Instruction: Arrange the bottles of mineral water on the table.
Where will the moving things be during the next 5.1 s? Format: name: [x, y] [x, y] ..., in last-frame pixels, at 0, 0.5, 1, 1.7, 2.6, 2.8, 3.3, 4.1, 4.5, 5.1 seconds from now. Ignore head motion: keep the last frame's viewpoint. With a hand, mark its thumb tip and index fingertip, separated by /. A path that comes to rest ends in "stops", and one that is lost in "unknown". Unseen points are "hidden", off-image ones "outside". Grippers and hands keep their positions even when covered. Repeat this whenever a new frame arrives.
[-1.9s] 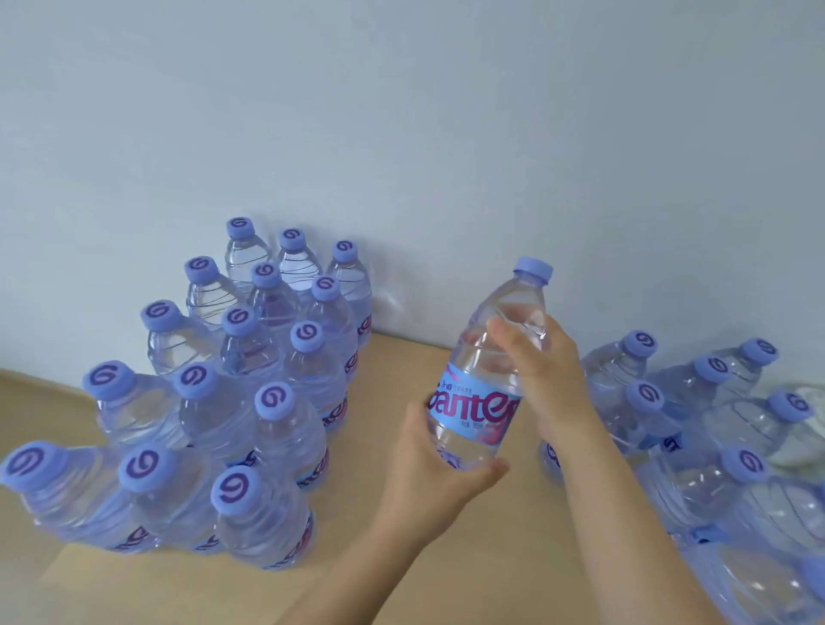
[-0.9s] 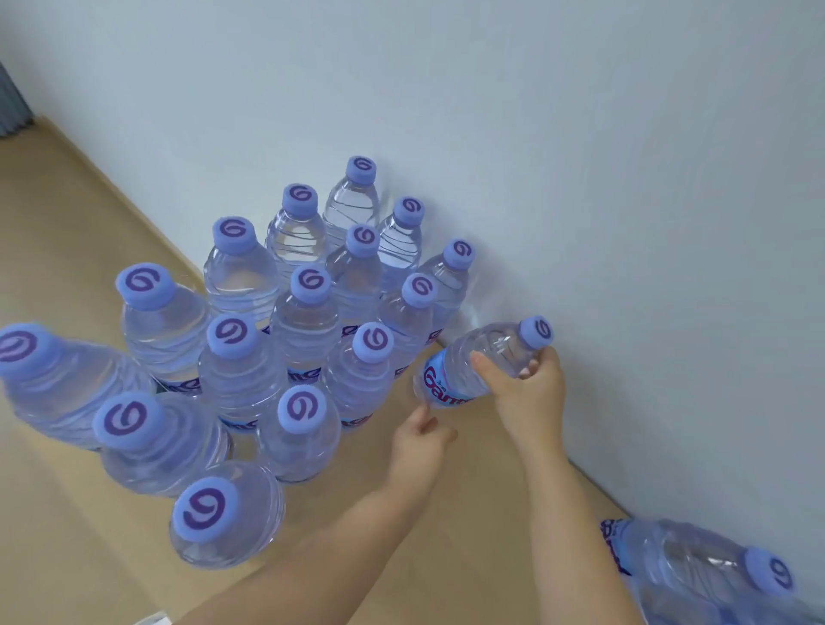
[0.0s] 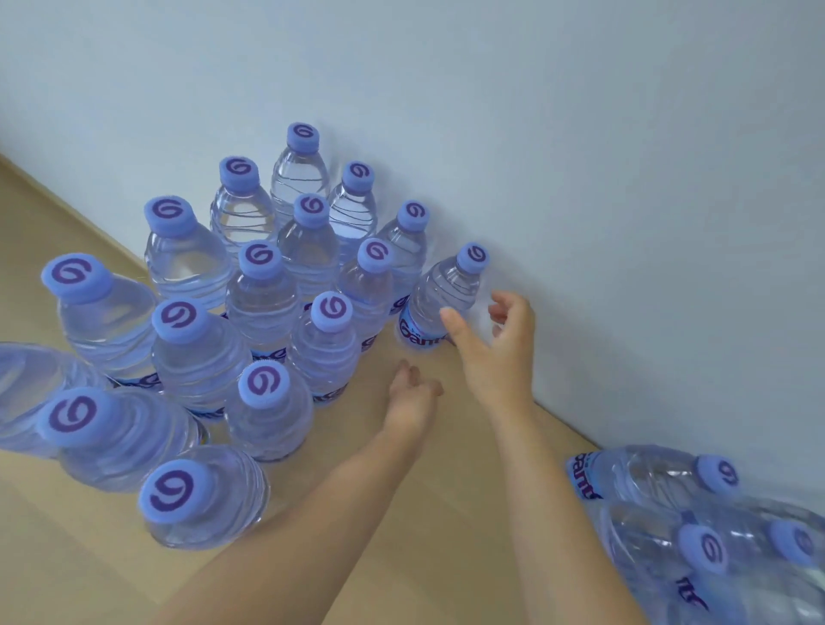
clear water bottle with blue cap: [644, 541] [613, 541] [588, 507] [458, 382] [413, 338] stops
clear water bottle with blue cap: [648, 477] [648, 477] [648, 477] [648, 477] [648, 477] [648, 477] [648, 477] [628, 490] [522, 458] [398, 424]
left hand: [437, 389]/[408, 357] [565, 538]/[575, 497] [525, 586]/[522, 474] [435, 480]/[416, 419] [382, 425]/[372, 372] [381, 425]/[371, 371] [457, 465]/[448, 421] [551, 557]/[574, 471] [475, 543]/[467, 463] [370, 503]/[375, 449]
right hand: [442, 313]/[484, 294] [664, 531]/[747, 543] [668, 496]/[689, 515] [453, 360]/[507, 325] [381, 334]/[436, 316] [377, 335]/[437, 313] [602, 451]/[640, 453] [673, 446]/[690, 452] [544, 420]/[581, 401] [379, 412]/[417, 383]

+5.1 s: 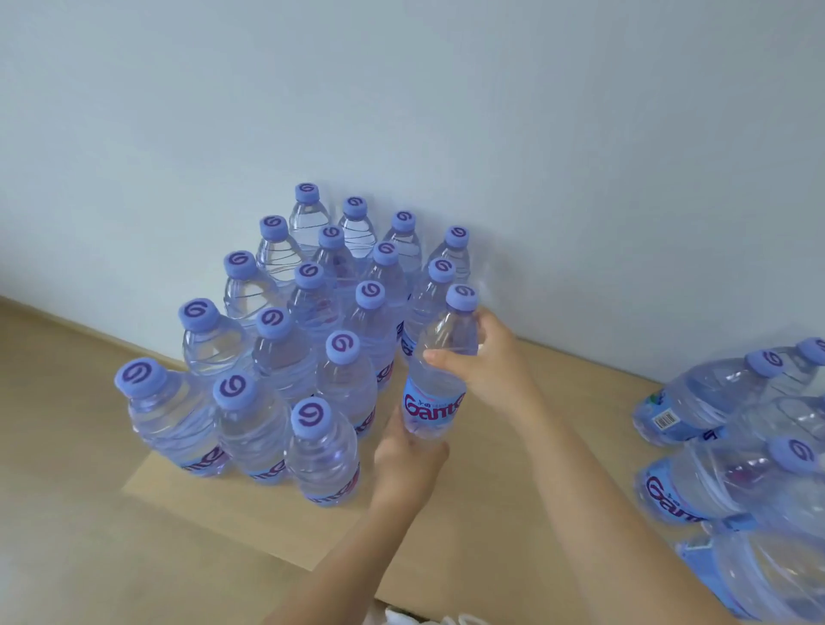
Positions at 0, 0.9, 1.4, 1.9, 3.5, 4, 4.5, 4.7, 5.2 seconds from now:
clear water bottle with blue cap: [441, 365] [420, 358] [428, 349] stops
clear water bottle with blue cap: [715, 477] [715, 477] [715, 477] [685, 468] [402, 405] stops
clear water bottle with blue cap: [761, 573] [761, 573] [761, 573] [761, 573] [761, 573] [761, 573] [761, 573] [744, 560] [729, 553]
left hand: [439, 439]/[430, 396] [430, 436]/[404, 422] [596, 508]/[571, 458] [654, 518]/[630, 460] [424, 460]/[390, 437] [429, 480]/[406, 448] [669, 593]/[648, 549] [693, 603]/[675, 550] outside/[663, 524]
right hand: [425, 352]/[445, 321] [400, 367]/[436, 321] [670, 413]/[717, 394] [745, 433]/[785, 426] [371, 415]/[416, 367] [381, 421]/[432, 362] [709, 507]/[738, 504] outside outside

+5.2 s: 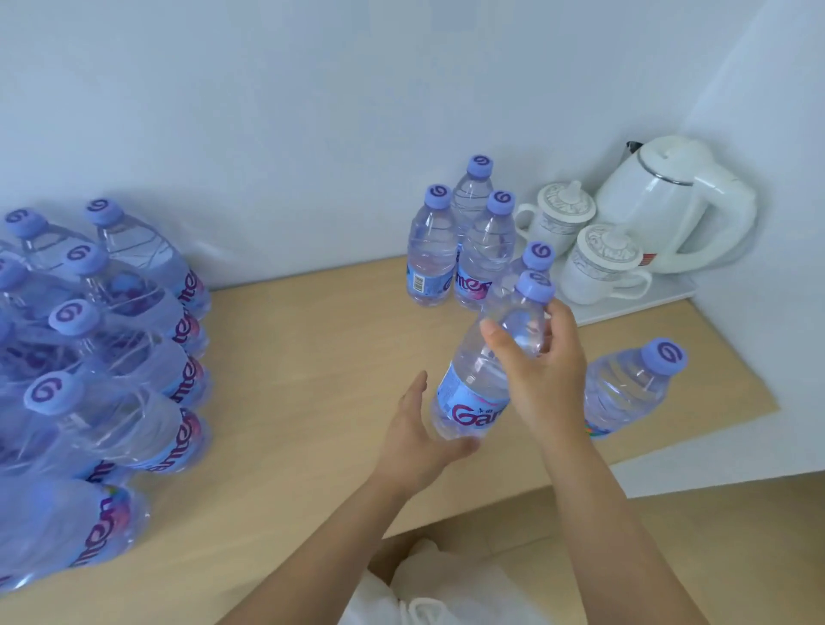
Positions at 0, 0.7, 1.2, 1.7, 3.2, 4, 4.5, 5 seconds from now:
clear water bottle with blue cap: [490, 361] [295, 428] [208, 448] [196, 453] [146, 499] stops
clear water bottle with blue cap: [628, 387] [628, 387] [628, 387] [628, 387] [571, 380] [306, 269] [304, 255] [259, 253]
left hand: [481, 441]/[431, 371] [246, 592]/[258, 525] [174, 583]/[165, 518] [188, 596]/[184, 539] [573, 458]/[542, 386] [320, 371]/[276, 307] [313, 342]/[270, 290] [281, 314]/[240, 284]
right hand: [483, 320]/[511, 299] [139, 480]/[188, 416] [57, 542]/[80, 460] [38, 562]/[80, 456] [584, 362]/[611, 352] [216, 233]/[230, 214] [246, 200]/[248, 208] [206, 225]/[247, 212]

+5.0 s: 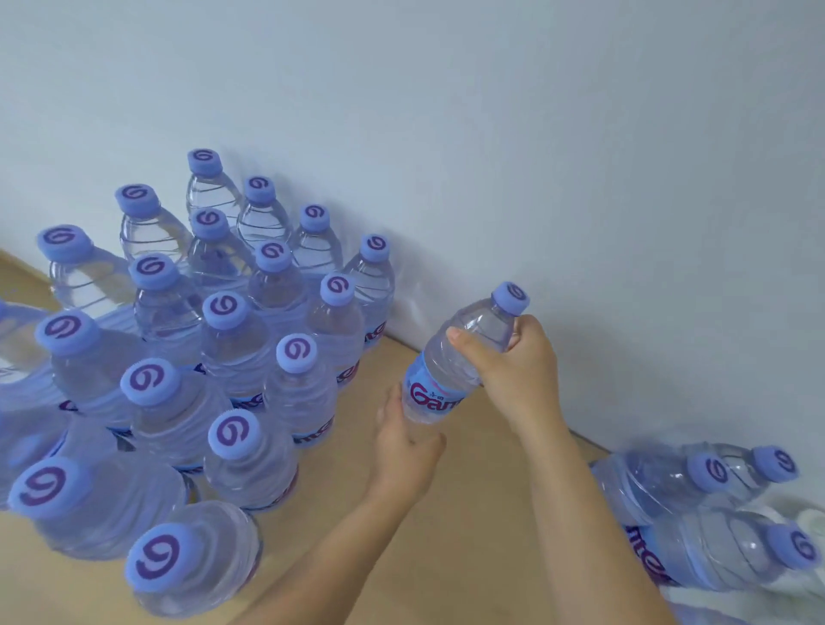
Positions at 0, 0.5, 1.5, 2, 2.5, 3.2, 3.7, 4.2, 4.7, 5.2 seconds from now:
clear water bottle with blue cap: [460, 357] [425, 318] [419, 315] stops
clear water bottle with blue cap: [651, 482] [651, 482] [651, 482] [636, 495] [607, 474] [524, 482] [468, 449] [412, 427] [390, 387] [386, 363]
left hand: [438, 434]/[428, 384] [412, 388]/[404, 355] [565, 526]/[569, 451] [570, 540]/[562, 447] [557, 590]/[548, 495] outside/[473, 508] [461, 566]/[425, 468] [422, 508]/[379, 453] [392, 466]/[361, 403] [397, 436]/[364, 382]
right hand: [451, 326]/[487, 329] [397, 313]/[448, 311] [690, 490]/[762, 478] [666, 453]/[692, 471] [642, 413]/[712, 407] [526, 500]/[551, 412] [463, 423]/[484, 381] [391, 417]/[417, 387] [357, 372]/[410, 362] [347, 356]/[409, 344]

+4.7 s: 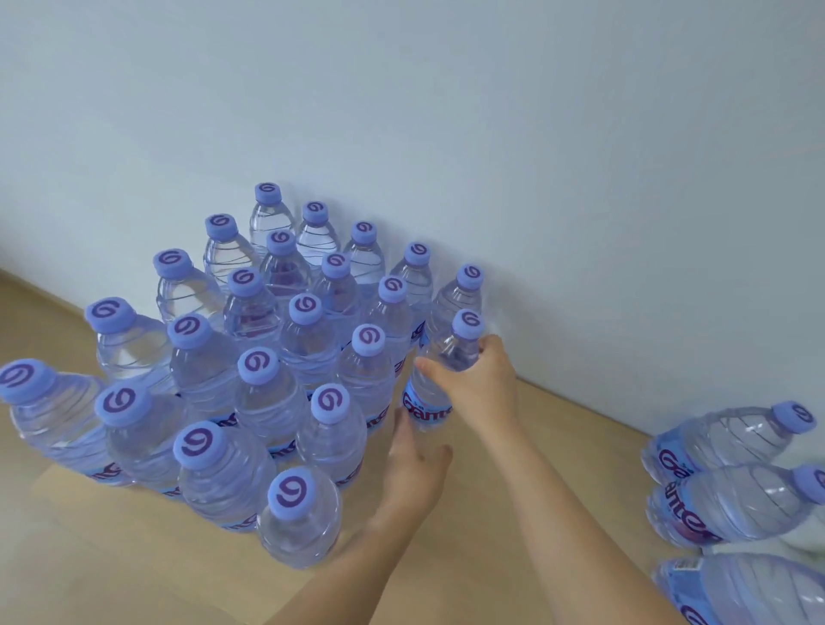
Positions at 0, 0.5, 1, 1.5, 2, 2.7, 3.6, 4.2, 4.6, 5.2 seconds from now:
clear water bottle with blue cap: [442, 370] [433, 353] [442, 350] stops
clear water bottle with blue cap: [748, 593] [748, 593] [748, 593] [748, 593] [767, 606] [820, 593] [489, 429] [420, 407] [419, 407] [429, 405]
left hand: [446, 445]/[411, 392] [446, 421]/[410, 376] [512, 490]/[459, 429] [709, 598]/[725, 557] outside outside [482, 518]/[481, 468] [413, 490]/[403, 432] [414, 490]/[400, 438] [621, 520]/[597, 471]
right hand: [413, 358]/[458, 348] [402, 347]/[452, 335] [514, 399]/[562, 373] [824, 577]/outside [807, 549]/[805, 572] outside [476, 402]/[515, 385] [391, 408]/[435, 378] [387, 408]/[438, 370] [764, 488]/outside

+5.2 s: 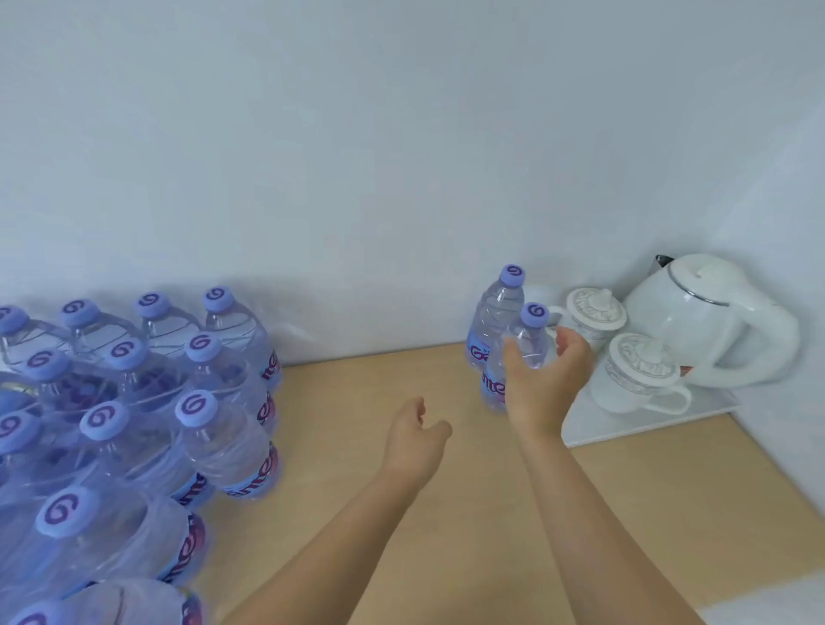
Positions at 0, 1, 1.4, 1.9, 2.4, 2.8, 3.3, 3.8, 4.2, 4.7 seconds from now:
clear water bottle with blue cap: [518, 357] [437, 353] [378, 370] [281, 473] [223, 514] stops
clear water bottle with blue cap: [495, 313] [495, 313] [495, 313] [495, 313] [495, 313] [495, 313] [495, 313] [495, 313] [497, 320] [496, 336]
left hand: [444, 423]/[422, 397] [451, 471]/[445, 424] [400, 479]/[354, 420] [316, 574]/[290, 535] [267, 599]/[251, 541] [266, 580]/[240, 529] [355, 528]/[345, 502] [453, 397]/[431, 386] [474, 385]/[445, 361] [511, 430]/[484, 391]
right hand: [507, 339]/[548, 330] [445, 296]/[431, 302] [353, 306]/[398, 315] [231, 468]/[263, 431] [174, 549]/[207, 477] [170, 553]/[213, 468] [219, 496]/[270, 428] [486, 316]/[517, 303] [482, 310]/[505, 301] [491, 283]/[501, 296]

